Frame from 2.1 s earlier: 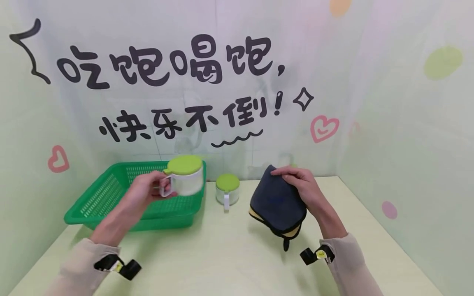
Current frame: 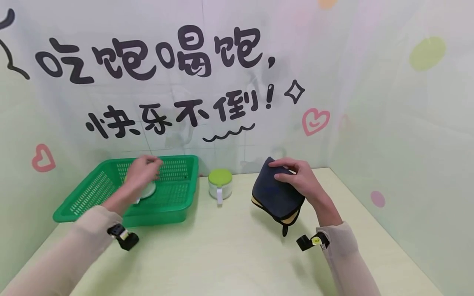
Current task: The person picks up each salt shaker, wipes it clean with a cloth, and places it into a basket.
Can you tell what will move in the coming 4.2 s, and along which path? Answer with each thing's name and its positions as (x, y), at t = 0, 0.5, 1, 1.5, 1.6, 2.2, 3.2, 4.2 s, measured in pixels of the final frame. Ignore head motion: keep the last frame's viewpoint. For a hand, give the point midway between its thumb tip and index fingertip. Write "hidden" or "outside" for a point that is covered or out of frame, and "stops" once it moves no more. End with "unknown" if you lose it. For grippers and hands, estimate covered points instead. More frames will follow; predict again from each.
salt shaker with green lid: (220, 184) (220, 184) (220, 184) (220, 187) (220, 187) (229, 186) (233, 181) (232, 177)
dark gray and yellow cloth: (277, 192) (277, 195) (275, 199) (276, 202) (278, 202) (275, 202) (257, 212) (256, 222)
left hand: (161, 162) (208, 194) (216, 195) (216, 195) (214, 193) (216, 191) (222, 188) (219, 186)
right hand: (265, 170) (265, 172) (263, 175) (263, 177) (262, 177) (257, 174) (233, 187) (228, 201)

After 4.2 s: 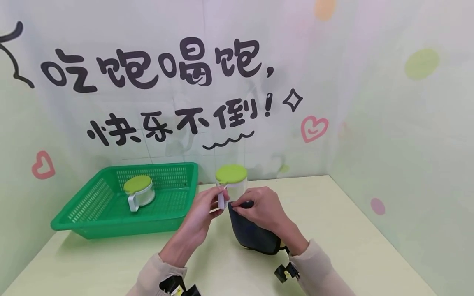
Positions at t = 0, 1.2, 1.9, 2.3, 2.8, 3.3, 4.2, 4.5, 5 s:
dark gray and yellow cloth: (256, 228) (260, 222) (262, 224) (257, 216) (261, 220) (265, 223) (263, 214) stops
right hand: (228, 207) (235, 195) (234, 200) (236, 191) (237, 194) (237, 199) (243, 188) stops

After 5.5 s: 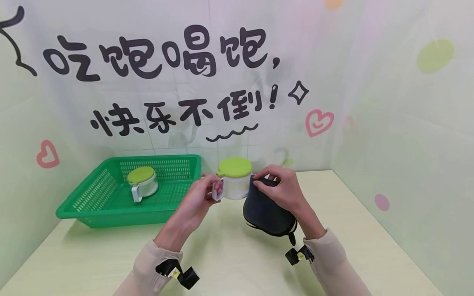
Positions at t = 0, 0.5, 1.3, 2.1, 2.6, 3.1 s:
salt shaker with green lid: (235, 178) (245, 188) (265, 211) (257, 209) (222, 183) hidden
dark gray and yellow cloth: (269, 208) (277, 207) (266, 232) (272, 222) (271, 202) hidden
left hand: (213, 184) (215, 190) (227, 202) (221, 199) (188, 182) unknown
right hand: (248, 181) (256, 174) (244, 184) (249, 174) (268, 167) unknown

